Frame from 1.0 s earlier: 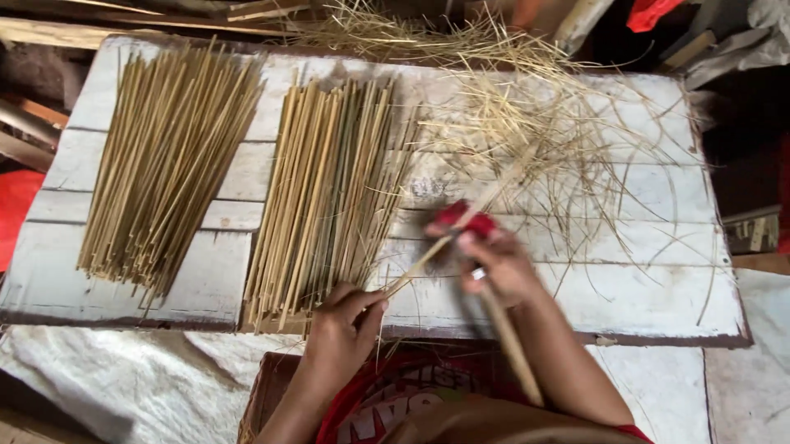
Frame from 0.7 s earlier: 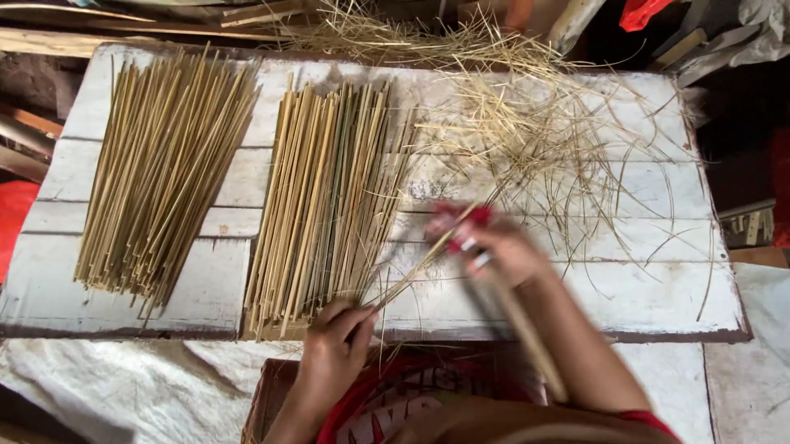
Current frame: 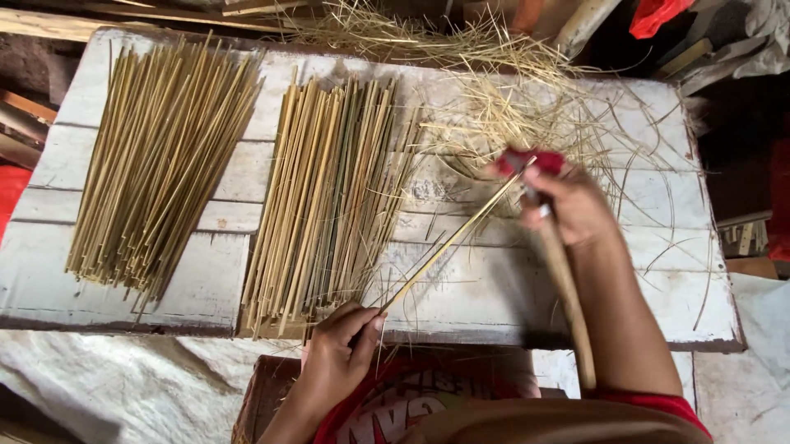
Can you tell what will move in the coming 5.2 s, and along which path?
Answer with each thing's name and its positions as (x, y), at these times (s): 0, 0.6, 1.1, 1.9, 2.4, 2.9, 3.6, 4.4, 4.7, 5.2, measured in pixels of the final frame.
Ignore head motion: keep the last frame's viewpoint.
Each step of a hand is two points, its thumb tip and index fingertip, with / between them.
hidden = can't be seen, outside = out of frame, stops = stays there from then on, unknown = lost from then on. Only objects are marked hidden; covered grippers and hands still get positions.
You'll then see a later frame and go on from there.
knife with long wooden handle: (562, 274) (498, 287) (458, 323) (568, 264) (559, 265) (521, 281) (521, 285) (473, 320) (470, 323) (492, 324)
thin bamboo stick: (452, 241) (417, 226) (424, 211) (421, 240) (439, 248) (427, 247) (430, 233) (392, 281) (394, 283) (408, 293)
left hand: (379, 319)/(389, 312) (354, 319)/(365, 322) (365, 317)/(378, 310) (359, 335)/(367, 338) (360, 329)/(372, 324) (358, 327)/(369, 315) (363, 320)/(367, 316) (378, 309)/(380, 300) (381, 307)/(391, 307) (398, 314)/(398, 326)
right hand: (520, 176)/(495, 165) (434, 213)/(415, 204) (396, 266)/(382, 258) (533, 173)/(515, 154) (524, 166)/(504, 155) (468, 211)/(445, 203) (483, 199)/(467, 192) (421, 255)/(403, 235) (420, 277)/(402, 248) (445, 263)/(432, 249)

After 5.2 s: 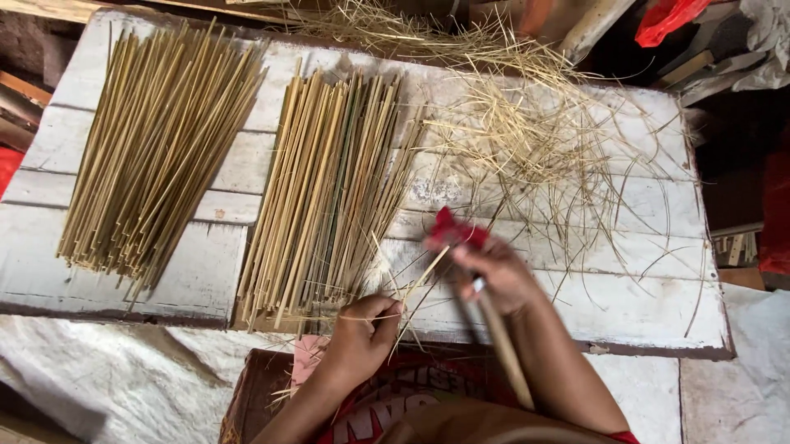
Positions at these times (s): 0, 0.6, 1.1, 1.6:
knife with long wooden handle: (495, 324) (491, 330) (525, 321) (557, 330)
thin bamboo stick: (411, 291) (419, 290) (359, 154) (334, 200)
left hand: (400, 312)/(400, 324) (409, 315)/(416, 321) (349, 145)/(381, 158) (371, 198)/(378, 192)
right hand: (451, 262)/(437, 247) (453, 274)/(433, 242) (509, 245)/(501, 232) (584, 231)/(528, 225)

